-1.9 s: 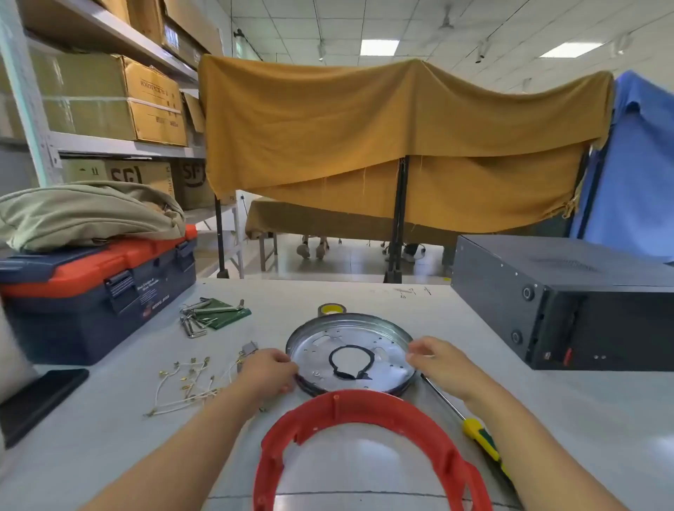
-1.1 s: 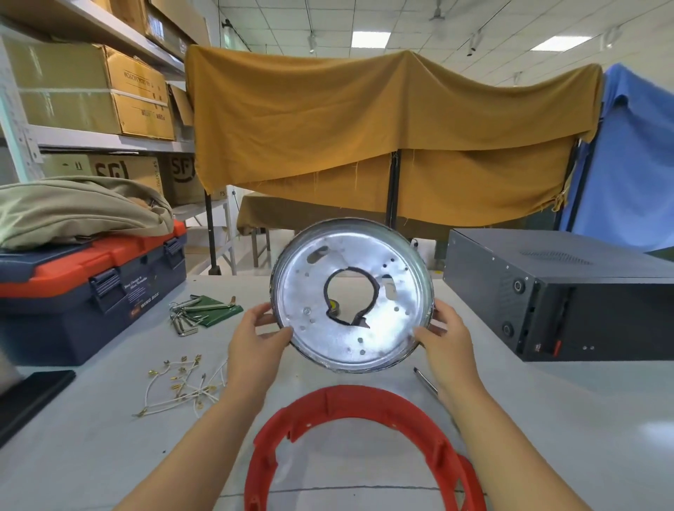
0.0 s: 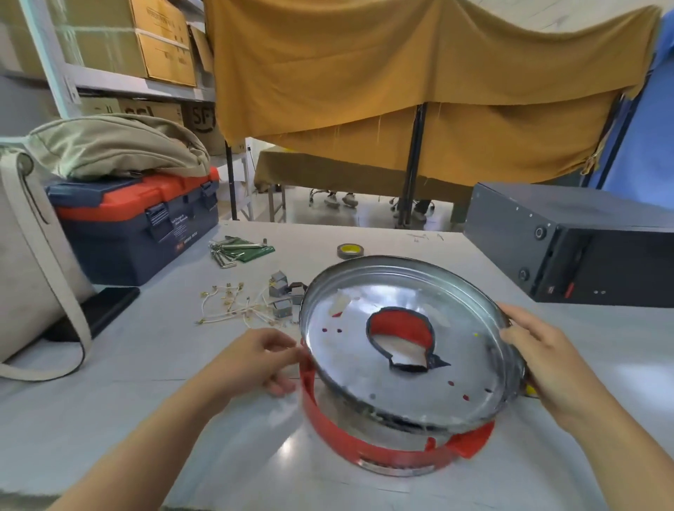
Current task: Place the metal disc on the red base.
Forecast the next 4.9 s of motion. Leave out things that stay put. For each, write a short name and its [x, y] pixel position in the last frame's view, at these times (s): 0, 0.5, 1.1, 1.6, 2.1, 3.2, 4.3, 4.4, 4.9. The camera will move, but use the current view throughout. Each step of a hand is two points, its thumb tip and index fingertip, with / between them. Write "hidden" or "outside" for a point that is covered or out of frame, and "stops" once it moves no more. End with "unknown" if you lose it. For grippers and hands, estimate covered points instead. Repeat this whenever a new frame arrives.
round perforated metal disc: [411, 342] [398, 365] [384, 352] [383, 339] [410, 332] [397, 362] [404, 370] [407, 370] [401, 367]
left hand: [301, 353]/[303, 353] [288, 367]/[314, 364] [289, 345]/[304, 345] [287, 338]/[299, 329] [318, 309]/[319, 322] [301, 342]/[318, 337] [310, 342]/[321, 332] [313, 344]/[322, 334] [308, 338]/[316, 341]
right hand: [496, 334]/[474, 303] [475, 330]/[453, 303] [465, 327]/[447, 300] [471, 343]/[458, 300] [484, 324]/[470, 297] [481, 334]/[465, 309] [493, 351]/[471, 326] [496, 353]/[471, 327] [485, 353]/[465, 328]

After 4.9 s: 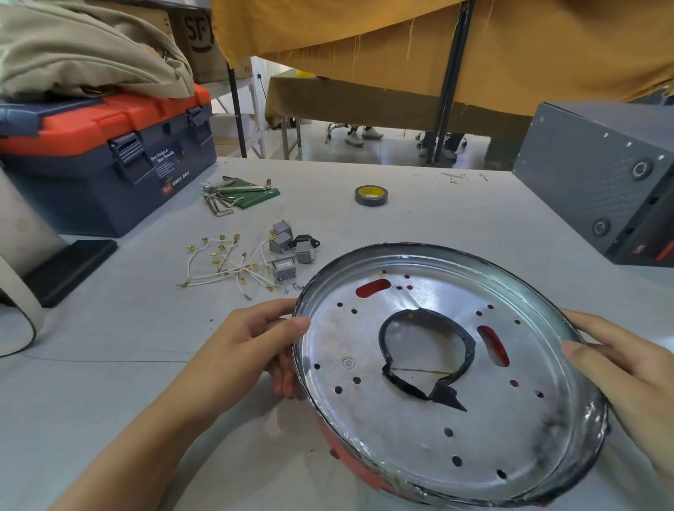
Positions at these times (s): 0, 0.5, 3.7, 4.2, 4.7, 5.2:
left hand: [309, 323]/[322, 321] [342, 368]/[338, 319] unknown
right hand: [563, 348]/[538, 313] outside/[460, 454] unknown

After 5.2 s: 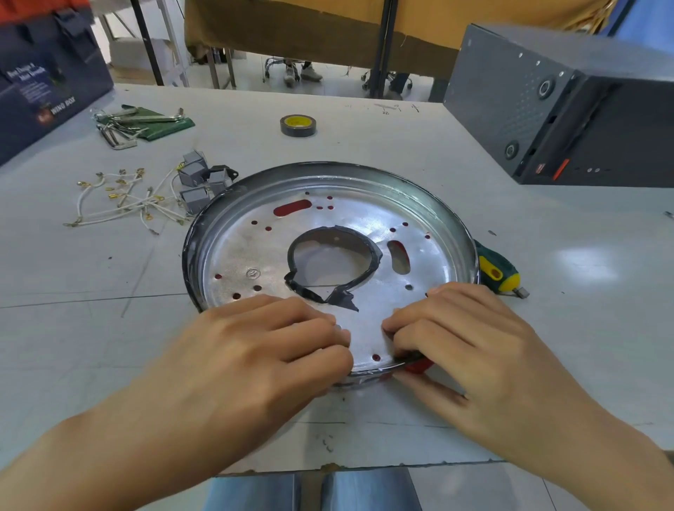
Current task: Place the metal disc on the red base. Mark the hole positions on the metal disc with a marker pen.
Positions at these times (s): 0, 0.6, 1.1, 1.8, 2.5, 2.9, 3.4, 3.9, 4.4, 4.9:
round perforated metal disc: [332, 269] [330, 266] [328, 268] [324, 268] [318, 268] [321, 267] [323, 261] [325, 263] [334, 263] [334, 263]
slim gray pen-like tool: [519, 291] [519, 291] [519, 291] [519, 291] [519, 291] [519, 291] [519, 291] [502, 265] [550, 99] [392, 204]
left hand: [336, 361]/[332, 363] [333, 360]/[332, 358] [378, 412]/[376, 348] [353, 417]/[378, 363] [350, 407]/[385, 357] [372, 419]/[386, 366] [414, 310]/[401, 309] [425, 306]/[413, 308] [367, 245]/[382, 245] [147, 229]/[166, 204]
right hand: [400, 349]/[406, 350] [394, 350]/[394, 345] [435, 222]/[430, 204] [446, 239]/[428, 244] [437, 236]/[430, 244] [433, 234]/[428, 244] [504, 237]/[490, 234] [483, 255]/[493, 264] [513, 132]/[480, 113] [363, 216]/[364, 230]

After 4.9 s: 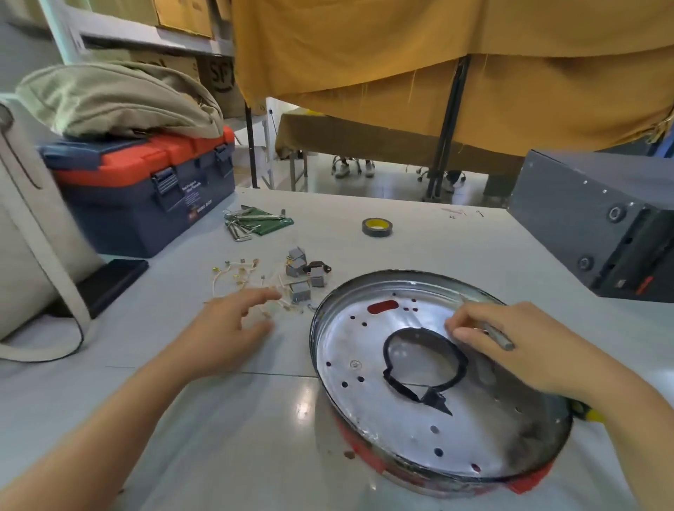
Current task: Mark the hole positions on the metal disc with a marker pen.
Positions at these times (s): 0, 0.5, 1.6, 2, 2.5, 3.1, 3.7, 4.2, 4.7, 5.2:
slim gray pen-like tool: [488, 327] [481, 324] [480, 325] [479, 323] [482, 325] [487, 327] [492, 329] [492, 329] [494, 330] [496, 306]
small silver screw: hidden hidden [346, 304] [344, 310] [349, 318] [338, 345] [336, 361] stops
left hand: [269, 317]/[286, 297] [303, 302]/[307, 300] [349, 303]/[351, 300] [344, 308]/[350, 310] [350, 316]/[359, 316] [350, 350]/[350, 347] [346, 365]/[348, 362] [350, 370]/[343, 358] [353, 365]/[344, 361] [343, 297]/[351, 271]
right hand: [454, 327]/[452, 339] [449, 326]/[448, 337] [456, 332]/[446, 336] [456, 325]/[448, 334] [456, 321]/[450, 333] [467, 328]/[457, 340] [467, 333]/[459, 337] [467, 333]/[461, 337] [468, 332]/[459, 336] [494, 275]/[452, 283]

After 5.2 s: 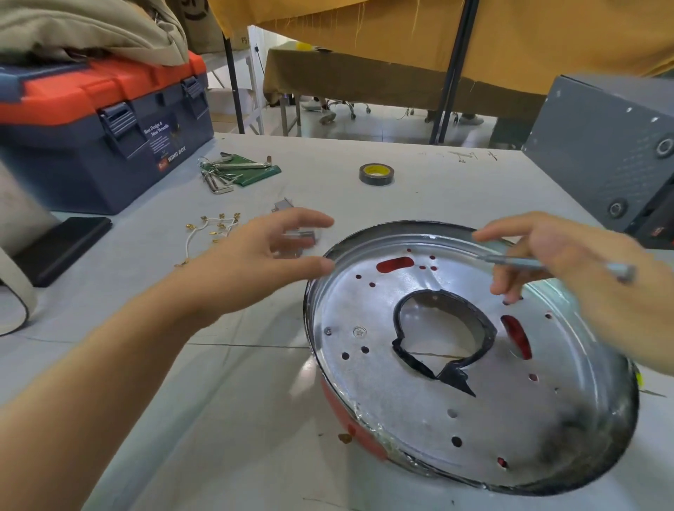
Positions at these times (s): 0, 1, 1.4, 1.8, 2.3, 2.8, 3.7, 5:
round perforated metal disc: [456, 347] [451, 348] [449, 350] [445, 351] [445, 347] [441, 346] [440, 357] [433, 345]
slim gray pen-like tool: [550, 266] [364, 284] [356, 284] [346, 280] [346, 286] [416, 260] [493, 354] [491, 337]
left hand: [336, 257]/[346, 223] [328, 267]/[335, 262] [333, 268]/[343, 265] [332, 268]/[350, 270] [325, 274]/[356, 277] [320, 269]/[352, 261] [321, 274]/[351, 268] [310, 279]/[334, 259]
right hand: [545, 223]/[477, 236] [339, 295]/[346, 302] [336, 304]/[341, 302] [339, 300]/[334, 303] [338, 305]/[335, 306] [386, 274]/[375, 296] [457, 396]/[472, 389] [460, 383]/[481, 375]

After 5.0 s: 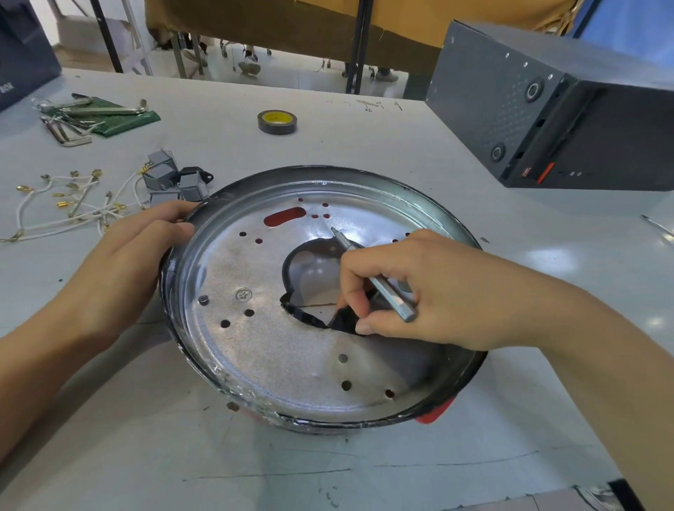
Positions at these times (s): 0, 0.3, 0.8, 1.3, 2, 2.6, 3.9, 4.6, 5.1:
round perforated metal disc: [326, 293] [321, 284] [314, 286] [319, 294] [331, 300] [347, 303] [340, 298] [344, 297] [344, 295]
slim gray pen-like tool: [374, 276] [368, 265] [366, 277] [368, 283] [371, 285] [280, 222] [239, 244] [215, 238] [205, 233]
left hand: [181, 237]/[214, 213] [159, 236]/[184, 239] [170, 231]/[224, 227] [190, 223]/[220, 209] [193, 227]/[227, 219] [197, 225]/[221, 232] [197, 226]/[229, 221] [201, 231]/[228, 228] [200, 231]/[222, 234]
right hand: [348, 326]/[364, 315] [342, 320]/[360, 307] [339, 330]/[353, 317] [341, 337]/[363, 328] [338, 339]/[353, 326] [249, 153]/[228, 238] [201, 263]/[206, 273] [191, 270]/[196, 263] [171, 250]/[211, 249]

